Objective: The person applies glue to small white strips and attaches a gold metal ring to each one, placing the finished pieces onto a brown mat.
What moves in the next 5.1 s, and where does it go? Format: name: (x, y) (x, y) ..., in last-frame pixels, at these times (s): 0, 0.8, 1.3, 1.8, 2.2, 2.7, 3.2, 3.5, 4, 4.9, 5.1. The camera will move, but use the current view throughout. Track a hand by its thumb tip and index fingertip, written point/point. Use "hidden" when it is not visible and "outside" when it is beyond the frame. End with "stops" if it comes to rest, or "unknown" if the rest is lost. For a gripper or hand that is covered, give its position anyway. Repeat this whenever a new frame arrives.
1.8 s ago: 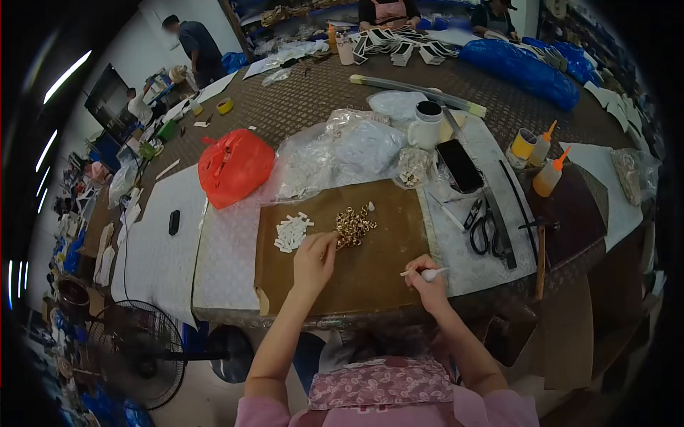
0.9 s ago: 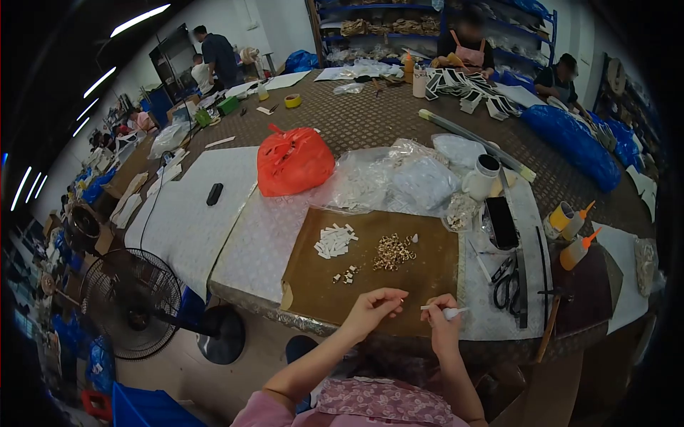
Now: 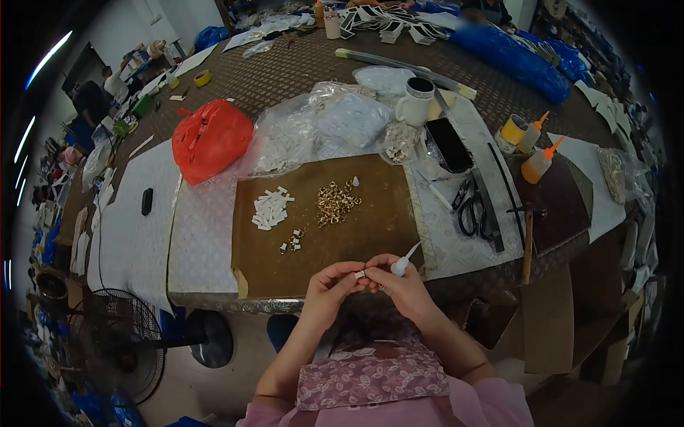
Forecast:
small white glue bottle with needle tip: (400, 266) (399, 278) (411, 274) (415, 276) (416, 277) (417, 275) (415, 275) (425, 269) (430, 262) (401, 255) (396, 254)
small white strip: (360, 274) (364, 281) (346, 269) (350, 276) (351, 276) (352, 273) (352, 273) (352, 275) (354, 282) (347, 289) (342, 289)
left hand: (354, 276)/(360, 266) (359, 284)/(361, 273) (337, 272)/(341, 263) (340, 278)/(345, 268) (342, 276)/(346, 269) (341, 275)/(346, 267) (342, 274)/(347, 266) (341, 276)/(346, 269) (345, 283)/(347, 276) (342, 291)/(323, 293) (337, 291)/(316, 297)
right hand: (374, 270)/(371, 266) (372, 284)/(373, 272) (405, 283)/(403, 264) (411, 287)/(412, 265) (414, 287)/(413, 266) (415, 285)/(415, 263) (416, 285)/(413, 265) (421, 277)/(424, 256) (425, 271)/(425, 253) (381, 248)/(387, 243) (378, 248)/(381, 244)

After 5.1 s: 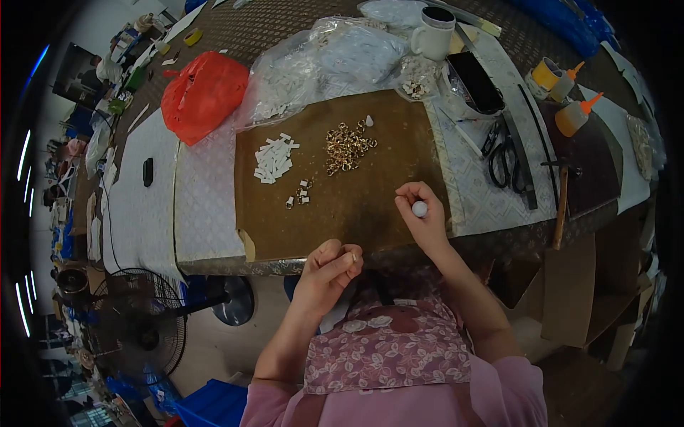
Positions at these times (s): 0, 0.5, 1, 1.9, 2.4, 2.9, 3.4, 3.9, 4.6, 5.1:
small white glue bottle with needle tip: (420, 208) (423, 208) (423, 208) (408, 212) (439, 211) (444, 221) (434, 240) (426, 236) (444, 235) (439, 239)
small white strip: (355, 256) (347, 251) (292, 203) (285, 209) stops
small white strip: hidden hidden hidden (371, 213) (399, 204) (399, 225) (397, 236) (392, 239) (356, 229) (361, 238)
gold metal ring: hidden hidden hidden hidden (343, 170) (393, 225) hidden hidden (354, 230) (359, 240)
left hand: (349, 258)/(325, 265) (343, 251)/(321, 262) (293, 208)/(291, 204) (365, 216)/(364, 206) (338, 177)/(338, 172) (385, 223)/(391, 215) (388, 239)/(390, 227) (385, 242)/(388, 230) (343, 231)/(347, 220) (348, 239)/(352, 228)
right hand: (399, 200)/(402, 195) (399, 201)/(400, 196) (399, 201)/(399, 197) (380, 213)/(373, 205) (410, 207)/(405, 201) (414, 226)/(406, 218) (404, 244)/(403, 235) (399, 240)/(400, 238) (433, 246)/(435, 224) (431, 249)/(435, 227)

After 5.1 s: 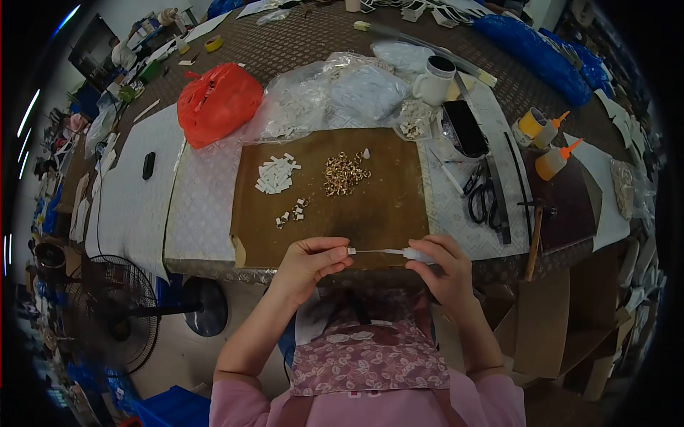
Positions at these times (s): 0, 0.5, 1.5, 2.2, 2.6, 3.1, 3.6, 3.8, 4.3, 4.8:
small white glue bottle with needle tip: (419, 255) (421, 254) (439, 244) (441, 240) (439, 237) (410, 223) (415, 221) (415, 220) (411, 228) (408, 229)
small white strip: (352, 251) (352, 250) (353, 256) (351, 260) (349, 263) (318, 255) (305, 239) (300, 233) (288, 218) (286, 222)
gold metal ring: (349, 252) (349, 251) (352, 256) hidden hidden hidden hidden hidden hidden (284, 226)
left hand: (340, 250)/(344, 241) (339, 249)/(343, 241) (344, 254)/(346, 246) (346, 259)/(344, 252) (345, 262)/(330, 257) (316, 250)/(297, 260) (282, 239)/(275, 249) (284, 242)/(278, 249) (281, 222)/(280, 219) (256, 191)/(250, 189)
right hand: (412, 265)/(416, 244) (415, 264)/(419, 243) (430, 252)/(435, 234) (444, 240)/(435, 229) (443, 237)/(437, 224) (390, 216)/(389, 211) (396, 212)/(393, 210) (395, 212)/(398, 206) (389, 220)/(391, 217) (387, 221)/(385, 217)

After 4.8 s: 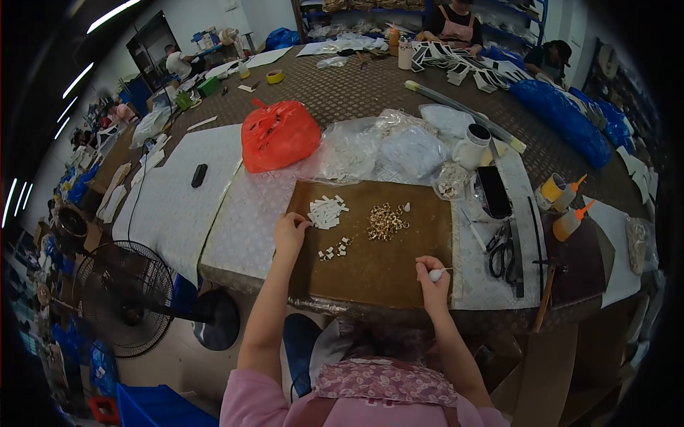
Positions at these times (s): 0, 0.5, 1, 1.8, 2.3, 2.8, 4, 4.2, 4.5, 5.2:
small white glue bottle with needle tip: (436, 274) (441, 273) (436, 270) (457, 276) (444, 284) (447, 291) (436, 281) (441, 285) (449, 294) (447, 294)
small white strip: (311, 222) (413, 265) (414, 263) (429, 263) (411, 279) (416, 286) (394, 281) (387, 281) stops
gold metal ring: hidden hidden (392, 228) (406, 259) (407, 278) (413, 286) (392, 282) (385, 283) stops
left hand: (307, 222)/(302, 220) (405, 271)/(405, 268) (391, 240)/(390, 229) (398, 259)/(404, 251) (399, 276)/(407, 269) (409, 284)/(415, 277) (386, 282)/(390, 275) (379, 281)/(384, 276) stops
right hand: (419, 265)/(419, 262) (422, 267)/(420, 262) (421, 265)/(420, 261) (439, 268)/(436, 263) (424, 281)/(420, 275) (424, 290)/(424, 286) (421, 286)/(430, 274) (437, 292)/(436, 278) (439, 303)/(450, 281) (441, 304)/(448, 286)

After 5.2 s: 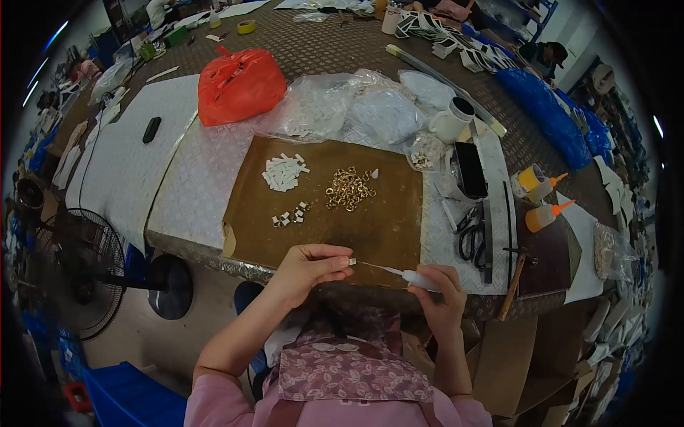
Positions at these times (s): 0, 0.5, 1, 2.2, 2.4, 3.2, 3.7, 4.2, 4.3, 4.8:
small white glue bottle with needle tip: (420, 280) (418, 281) (434, 265) (416, 232) (419, 237) (388, 255) (388, 255) (394, 256) stops
small white strip: (353, 262) (352, 263) (351, 264) (345, 254) hidden hidden hidden hidden hidden (371, 244)
right hand: (412, 289)/(422, 271) (411, 289)/(421, 272) (430, 271)/(435, 256) (416, 235)/(414, 227) (409, 240)/(415, 232) (369, 248)/(370, 243) (375, 251)/(374, 241) (378, 255)/(374, 246) (376, 254)/(373, 247) (375, 248)/(374, 247)

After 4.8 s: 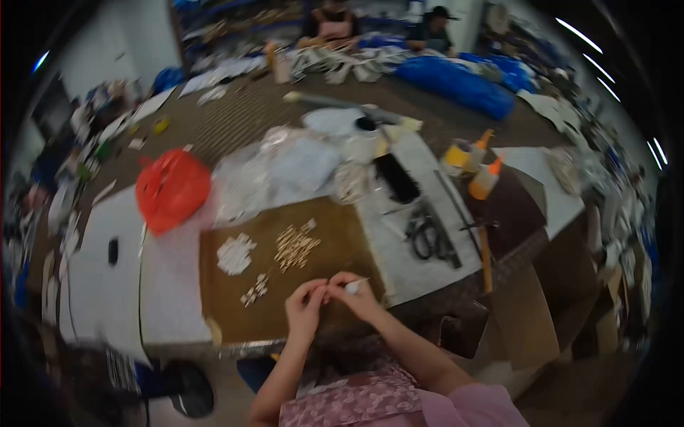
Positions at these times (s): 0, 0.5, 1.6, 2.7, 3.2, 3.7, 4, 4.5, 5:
small white glue bottle with needle tip: (353, 286) (358, 279) (361, 279) (363, 274) (365, 284) (371, 290) (379, 294) (373, 308) (360, 305)
small white strip: hidden hidden (224, 262) (333, 270) (332, 286) (339, 294) (345, 299) (342, 310) (324, 308)
gold metal ring: hidden hidden hidden (282, 265) (327, 284) (333, 295) (337, 299) (327, 303) (317, 307)
left hand: (322, 288)/(324, 283) (263, 288)/(254, 278) (229, 266)/(223, 266) (282, 268)/(275, 268) (324, 285)/(326, 278) (335, 291)/(338, 282) (342, 289)/(344, 280) (335, 296)/(336, 289) (312, 304)/(313, 295)
right hand: (331, 290)/(331, 290) (340, 276)/(337, 273) (339, 278)/(336, 276) (343, 272)/(342, 271) (343, 289)/(339, 284) (350, 294)/(343, 292) (359, 301)/(355, 297) (353, 314)/(354, 311) (339, 310)/(338, 303)

